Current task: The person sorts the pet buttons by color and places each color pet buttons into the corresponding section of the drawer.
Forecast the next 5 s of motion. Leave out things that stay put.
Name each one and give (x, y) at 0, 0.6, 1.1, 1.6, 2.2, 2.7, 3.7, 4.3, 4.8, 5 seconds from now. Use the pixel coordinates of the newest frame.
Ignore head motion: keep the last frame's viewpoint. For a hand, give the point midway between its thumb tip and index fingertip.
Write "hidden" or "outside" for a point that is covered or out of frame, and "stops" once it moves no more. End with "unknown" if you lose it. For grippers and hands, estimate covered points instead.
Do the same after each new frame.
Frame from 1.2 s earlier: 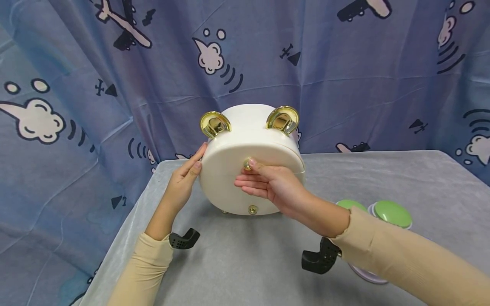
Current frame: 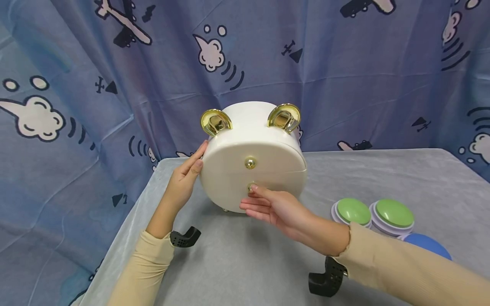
cream middle drawer with gold knob: (252, 184) (252, 189) (254, 202) (254, 214) (253, 225) (253, 234) (253, 240) stops
right hand: (258, 190) (256, 195) (258, 212) (259, 224) (258, 238) (259, 247) (258, 269) (371, 196) (378, 189) (376, 192)

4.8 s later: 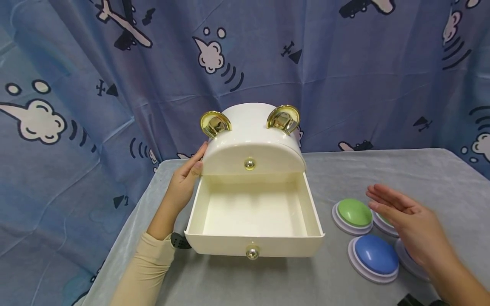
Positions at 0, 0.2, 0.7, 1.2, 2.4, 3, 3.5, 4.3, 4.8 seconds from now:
green pet button: (353, 216) (353, 216) (353, 216) (353, 216) (354, 216) (357, 210) (350, 200) (312, 176) (251, 188)
right hand: (378, 190) (377, 193) (369, 202) (365, 207) (361, 213) (364, 205) (357, 193) (319, 173) (258, 181)

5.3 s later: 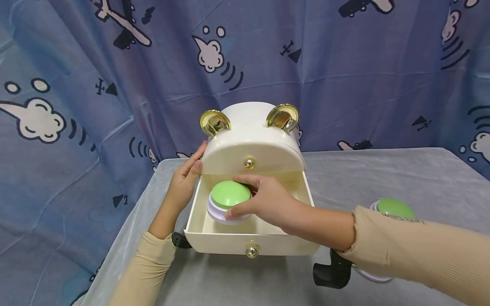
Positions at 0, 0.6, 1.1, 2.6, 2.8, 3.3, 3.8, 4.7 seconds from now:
green pet button: (230, 200) (223, 207) (224, 211) stops
right hand: (236, 196) (231, 204) (232, 206) (381, 182) (393, 184) (413, 192) unknown

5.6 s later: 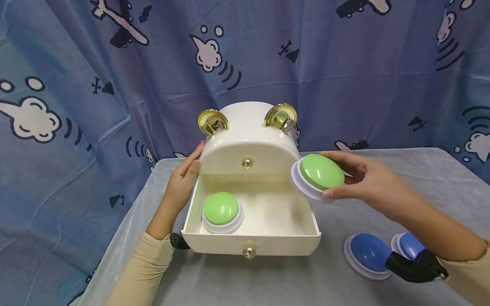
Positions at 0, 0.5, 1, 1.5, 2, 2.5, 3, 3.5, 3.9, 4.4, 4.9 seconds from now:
cream middle drawer with gold knob: (250, 241) (250, 241) (250, 241) (250, 241) (250, 241) (250, 241) (250, 241) (250, 241) (250, 241) (249, 240) (250, 225)
green pet button: (318, 176) (275, 194) (263, 205) (262, 209) stops
right hand: (328, 173) (283, 191) (269, 205) (267, 211) (273, 214) (273, 202) (283, 255) (263, 288) (255, 270) (253, 250) (253, 235)

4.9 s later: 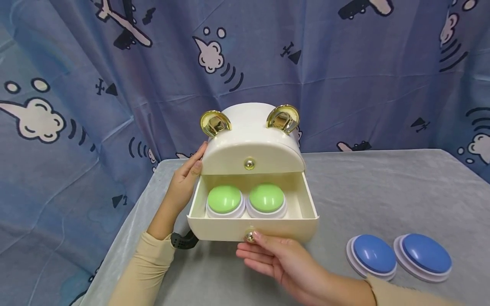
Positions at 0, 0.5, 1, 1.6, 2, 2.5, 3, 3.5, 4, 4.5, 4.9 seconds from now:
cream middle drawer with gold knob: (252, 226) (251, 212) (252, 200) (252, 190) (252, 185) stops
cream curved bottom drawer with gold knob: hidden hidden hidden (237, 205) (237, 205) (237, 205) (237, 205) (237, 205) (251, 204) (253, 211) (254, 222)
right hand: (256, 236) (254, 220) (256, 207) (255, 196) (256, 191) (257, 191) (255, 207) (260, 210) (259, 208) (259, 215) (259, 230)

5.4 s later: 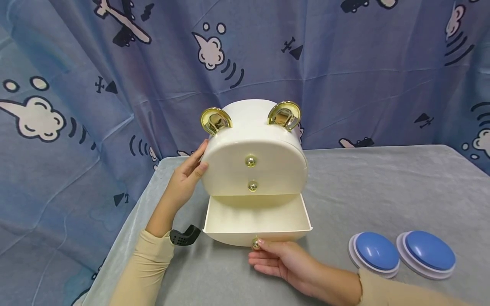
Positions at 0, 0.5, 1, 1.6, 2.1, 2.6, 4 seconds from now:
cream curved bottom drawer with gold knob: (256, 235) (258, 249) (258, 257) stops
right hand: (262, 245) (261, 260) (261, 268) (290, 261) (378, 213) (392, 228) (377, 246)

